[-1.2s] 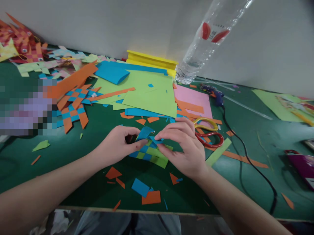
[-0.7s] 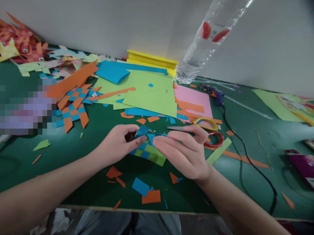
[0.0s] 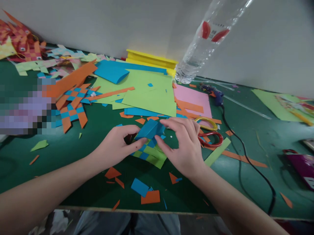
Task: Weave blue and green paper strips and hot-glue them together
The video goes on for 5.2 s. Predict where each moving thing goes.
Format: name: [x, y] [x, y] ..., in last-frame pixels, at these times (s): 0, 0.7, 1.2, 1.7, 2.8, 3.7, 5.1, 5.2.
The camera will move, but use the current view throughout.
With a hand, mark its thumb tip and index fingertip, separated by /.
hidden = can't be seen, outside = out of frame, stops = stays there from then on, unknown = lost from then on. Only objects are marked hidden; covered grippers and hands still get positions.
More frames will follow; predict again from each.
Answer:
left hand: [147, 138]/[139, 144] [147, 138]/[137, 145] [148, 140]/[141, 147] [148, 140]/[140, 147] [144, 136]/[130, 142] unknown
right hand: [159, 133]/[159, 124] [154, 139]/[159, 141] [153, 140]/[161, 148] [153, 139]/[150, 138] [231, 100]/[219, 102] [169, 121]/[168, 126] [170, 120]/[168, 122] [172, 121]/[165, 118]

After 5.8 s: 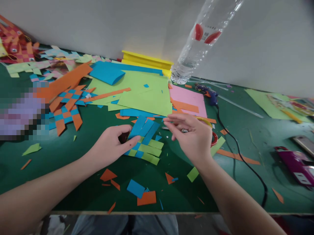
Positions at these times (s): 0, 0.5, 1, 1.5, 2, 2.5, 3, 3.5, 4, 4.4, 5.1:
blue and green woven paper piece: [144, 140] [144, 140] [144, 140] [144, 140] [148, 146] [146, 145] [142, 144] [141, 144] stops
left hand: [140, 137]/[129, 144] [139, 137]/[129, 144] [139, 136]/[129, 144] [140, 137]/[128, 145] [144, 143]/[137, 148] [146, 144]/[142, 149] [143, 141]/[140, 146] stops
right hand: [167, 122]/[166, 118] [171, 117]/[161, 117] [162, 127]/[164, 108] [169, 116]/[166, 115] [154, 136]/[155, 135] [156, 137]/[159, 141] [154, 139]/[157, 142] [155, 140]/[157, 143] [154, 141]/[156, 145] [154, 143]/[156, 146] [151, 145]/[151, 145]

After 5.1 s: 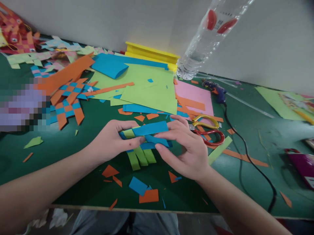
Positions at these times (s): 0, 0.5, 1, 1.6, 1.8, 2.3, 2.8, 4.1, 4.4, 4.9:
left hand: [146, 139]/[142, 141] [144, 139]/[140, 142] [145, 139]/[141, 142] [144, 140]/[139, 143] [146, 141]/[141, 143] [151, 140]/[149, 134] [150, 141]/[144, 141] [148, 138]/[138, 142] [148, 138]/[136, 143] [149, 138]/[149, 124]
right hand: [156, 143]/[156, 142] [151, 148]/[148, 143] [148, 148]/[149, 142] [149, 144]/[149, 143] [153, 140]/[153, 147] [158, 137]/[156, 141] [154, 140]/[154, 144] [153, 140]/[164, 154] [153, 140]/[162, 153] [156, 136]/[155, 140]

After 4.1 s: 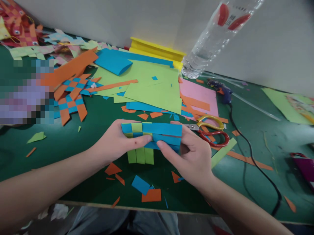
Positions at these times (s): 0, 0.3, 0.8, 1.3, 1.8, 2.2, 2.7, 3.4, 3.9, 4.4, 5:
left hand: [153, 138]/[142, 141] [153, 137]/[140, 142] [154, 137]/[153, 123] [155, 138]/[153, 121] [154, 137]/[153, 121] [152, 137]/[148, 124] [153, 137]/[139, 124] [153, 139]/[137, 127] [151, 136]/[136, 126] stops
right hand: [158, 140]/[169, 154] [159, 140]/[168, 154] [162, 136]/[160, 140] [159, 139]/[158, 144] [158, 140]/[161, 151] [158, 142]/[157, 142] [154, 145]/[153, 140] [153, 149]/[151, 139] [151, 152]/[151, 139] [151, 151]/[150, 136] [149, 154]/[148, 137]

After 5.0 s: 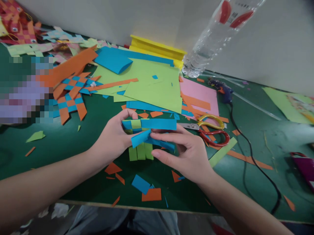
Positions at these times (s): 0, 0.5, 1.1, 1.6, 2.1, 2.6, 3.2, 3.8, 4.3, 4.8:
blue and green woven paper piece: [144, 134] [144, 135] [143, 133] [145, 131] [144, 132] [146, 133] [149, 139] [149, 147] [150, 145] [150, 141]
left hand: [152, 134]/[135, 123] [150, 136]/[134, 125] [149, 132]/[139, 118] [145, 115]/[142, 115] [151, 126]/[142, 116] [151, 130]/[142, 117] [153, 137]/[149, 122] [153, 144]/[152, 130] [156, 142]/[151, 128] [156, 137]/[150, 128]
right hand: [149, 153]/[148, 137] [152, 147]/[147, 138] [153, 144]/[146, 135] [155, 140]/[148, 131] [156, 139]/[149, 133] [162, 132]/[167, 129] [163, 135]/[161, 136] [152, 154]/[162, 154] [154, 150]/[168, 153] [156, 141]/[171, 148]

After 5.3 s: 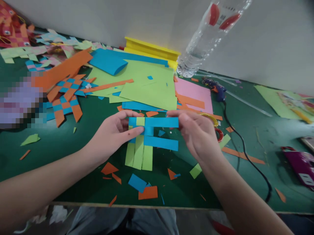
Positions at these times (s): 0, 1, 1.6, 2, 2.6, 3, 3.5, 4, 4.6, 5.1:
blue and green woven paper piece: [145, 137] [151, 135] [153, 122] [149, 126] [152, 139] [151, 140] [150, 142] [147, 142] stops
left hand: [147, 127]/[142, 118] [139, 112]/[144, 118] [152, 133]/[155, 122] [148, 129]/[146, 130] [152, 142]/[140, 149] [151, 140]/[131, 145] [151, 142]/[140, 147] [151, 139]/[148, 139] [150, 139]/[147, 140] [149, 140]/[146, 141]
right hand: [176, 115]/[167, 115] [161, 131]/[156, 133] [155, 131]/[156, 127] [151, 139]/[154, 135] [157, 132]/[160, 125] [160, 132]/[160, 134] [154, 138]/[160, 140] [151, 137]/[151, 138] stops

